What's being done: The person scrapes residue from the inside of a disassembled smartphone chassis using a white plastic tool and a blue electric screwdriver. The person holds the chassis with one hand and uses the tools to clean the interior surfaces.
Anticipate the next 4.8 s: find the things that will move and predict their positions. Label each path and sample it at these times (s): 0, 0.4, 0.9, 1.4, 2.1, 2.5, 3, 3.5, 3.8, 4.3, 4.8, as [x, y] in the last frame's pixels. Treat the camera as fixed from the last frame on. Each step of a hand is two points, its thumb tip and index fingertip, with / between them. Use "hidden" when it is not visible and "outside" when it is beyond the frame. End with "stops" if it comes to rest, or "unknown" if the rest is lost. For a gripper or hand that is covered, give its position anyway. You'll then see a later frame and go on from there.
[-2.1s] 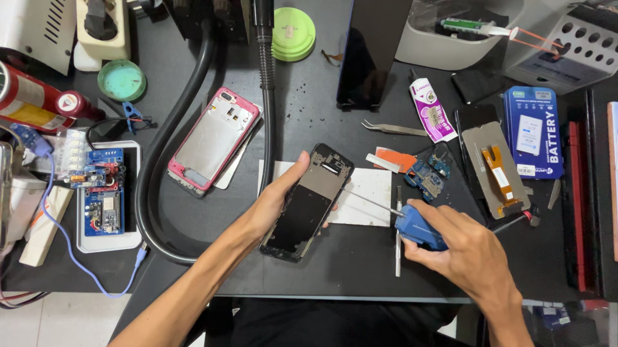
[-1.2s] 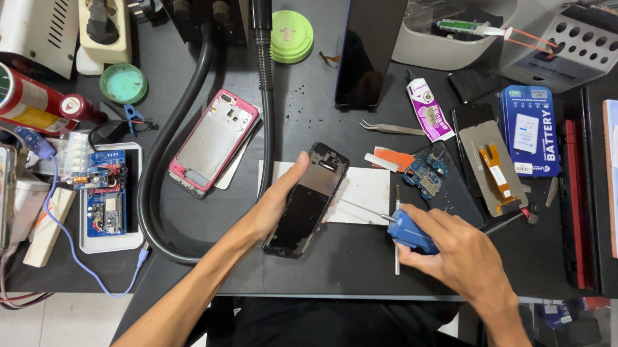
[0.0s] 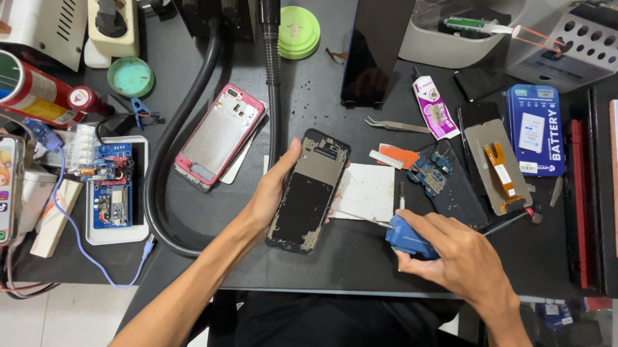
black smartphone chassis: [309, 191] [308, 188] [305, 187] [306, 183] [306, 179] [305, 180] [303, 179] stops
blue electric screwdriver: [412, 239] [408, 242] [409, 242] [408, 246] [409, 253] [409, 247] [408, 247] [410, 246] [410, 250] [411, 252] [405, 254]
left hand: [294, 140]/[342, 165] [292, 137]/[342, 162] [286, 133]/[340, 154] [287, 133]/[340, 152] [282, 128]/[338, 147] [279, 127]/[338, 145] [271, 124]/[339, 139] [269, 124]/[337, 137] [267, 126]/[337, 135] [265, 127]/[334, 131] [266, 128]/[333, 130]
right hand: [396, 257]/[405, 211] [395, 261]/[397, 214] [395, 258]/[398, 216] [395, 265]/[394, 217] [397, 270]/[393, 223] [397, 262]/[396, 220] [394, 263]/[393, 223] [395, 261]/[395, 221] [398, 263]/[396, 225] [397, 266]/[396, 226] [392, 268]/[391, 228]

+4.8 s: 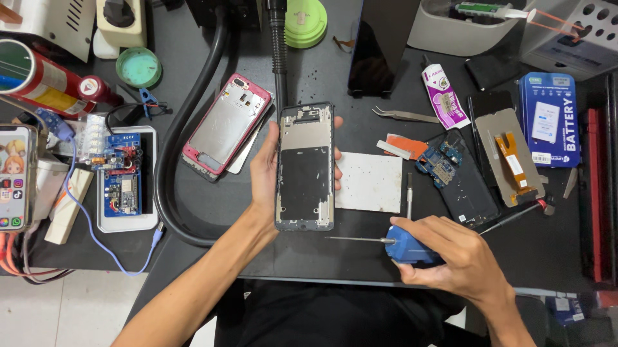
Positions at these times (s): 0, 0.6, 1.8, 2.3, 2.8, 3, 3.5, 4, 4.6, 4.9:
black smartphone chassis: [306, 167] [306, 165] [301, 162] [270, 147] [274, 148] [276, 147] [271, 148] [266, 145] [282, 160] [299, 175]
blue electric screwdriver: [412, 247] [387, 262] [386, 263] [378, 270] [379, 263] [378, 264] [378, 266] [363, 285] [344, 308] [345, 308]
left hand: [271, 119]/[339, 121] [272, 122]/[336, 116] [256, 118]/[324, 107] [195, 141]/[276, 85] [212, 142]/[291, 102] [219, 142]/[294, 107] [208, 142]/[285, 100] [201, 156]/[283, 126] [224, 171]/[294, 134] [254, 181]/[321, 155]
right hand: [399, 261]/[397, 220] [369, 268]/[380, 230] [367, 271]/[378, 232] [360, 280]/[368, 240] [361, 274]/[368, 234] [361, 274]/[368, 234] [361, 276]/[367, 236] [348, 303]/[342, 270] [347, 321]/[319, 294] [349, 321]/[320, 294]

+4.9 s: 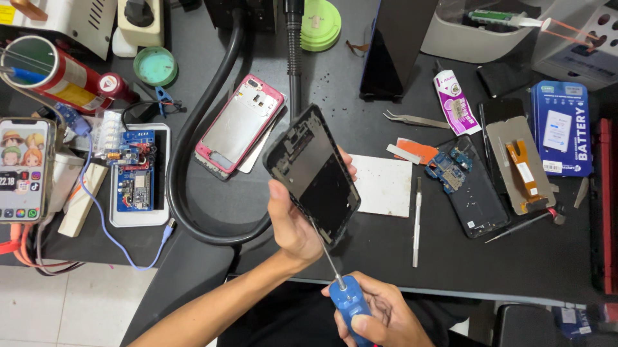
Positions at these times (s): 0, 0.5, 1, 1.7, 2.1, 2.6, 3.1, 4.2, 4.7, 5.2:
black smartphone chassis: [313, 175] [338, 187] [355, 198] [360, 208] [358, 216] [358, 212] [356, 217] [359, 225] [365, 217] [390, 214]
blue electric screwdriver: [353, 310] [380, 302] [460, 263] [475, 240] [557, 228] [578, 248] [570, 257] stops
white-handled scraper tool: [417, 223] [417, 223] [417, 223] [417, 223] [417, 223] [417, 223] [421, 229] [402, 257] [400, 252] [451, 235]
left hand: [269, 180]/[335, 157] [293, 165]/[360, 166] [303, 150]/[386, 169] [314, 147]/[395, 173] [371, 195]/[377, 196] [364, 194]/[364, 191] [362, 202]/[363, 199] [355, 205]/[360, 215] [348, 232]/[355, 182] [362, 222]/[390, 200]
right hand: [357, 323]/[327, 295] [384, 310]/[352, 273] [455, 269]/[439, 228] [450, 247]/[467, 204] [539, 218]/[589, 204] [558, 226]/outside [421, 251]/[437, 232] [383, 230]/[392, 225] [383, 227]/[392, 223] [437, 212]/[440, 215]

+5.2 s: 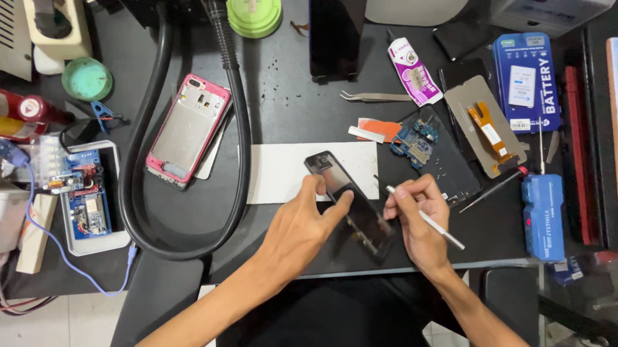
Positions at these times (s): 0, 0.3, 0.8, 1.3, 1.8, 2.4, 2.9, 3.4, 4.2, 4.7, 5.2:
black smartphone chassis: [350, 204] [361, 186] [336, 206] [319, 214] [316, 215] [319, 216] stops
white-handled scraper tool: [420, 213] [450, 210] [420, 219] [369, 242] [365, 242] [354, 222] [349, 212] [348, 211] [348, 213] [349, 216] [344, 205]
left hand: [323, 217]/[346, 191] [345, 198]/[353, 176] [319, 227]/[336, 201] [308, 237]/[321, 209] [308, 238]/[320, 211] [307, 242]/[318, 213] stops
right hand: [401, 193]/[405, 196] [438, 186]/[439, 189] [398, 200]/[400, 199] [351, 229]/[354, 221] [349, 232]/[349, 222] [332, 209]/[335, 200] [327, 202]/[331, 194] [326, 201]/[330, 193] [326, 203]/[330, 196] [325, 205]/[333, 198] [325, 198]/[324, 189]

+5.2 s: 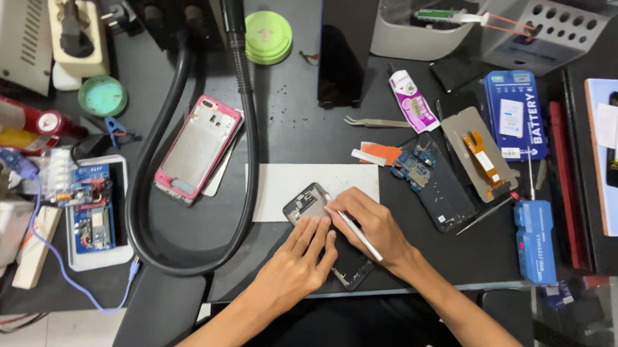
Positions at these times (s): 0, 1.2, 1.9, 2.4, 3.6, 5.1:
white-handled scraper tool: [350, 223] [354, 251] [358, 236] [359, 239] [357, 238] [349, 223]
right hand: [335, 215]/[334, 206] [340, 250]/[338, 241] [341, 226]/[344, 217] [342, 230]/[345, 222] [342, 230]/[344, 221] [333, 215]/[338, 207]

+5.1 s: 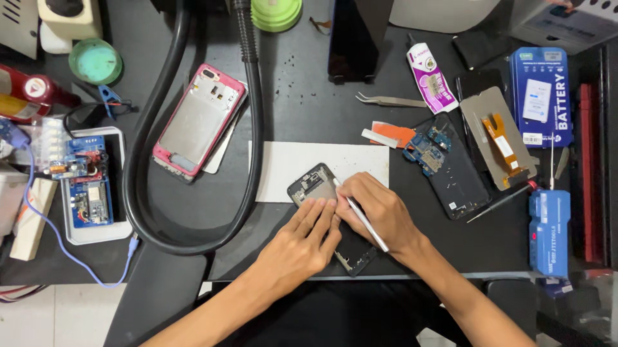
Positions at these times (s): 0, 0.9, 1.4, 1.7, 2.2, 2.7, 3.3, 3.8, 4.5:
white-handled scraper tool: [357, 210] [361, 207] [370, 206] [373, 218] [365, 216] [367, 211] [372, 195] [368, 225] [365, 231]
left hand: [322, 241]/[332, 218] [320, 241]/[330, 220] [321, 242]/[332, 217] [320, 243]/[334, 216] [321, 242]/[333, 217] [319, 242]/[330, 220] [307, 241]/[324, 225] [314, 240]/[327, 221] [317, 240]/[332, 214]
right hand: [340, 201]/[346, 193] [341, 200]/[346, 191] [353, 200]/[356, 192] [351, 205]/[360, 198] [345, 202]/[354, 194] [344, 197]/[353, 192] [347, 188]/[353, 182] [342, 216]/[349, 206] [344, 211]/[352, 206]

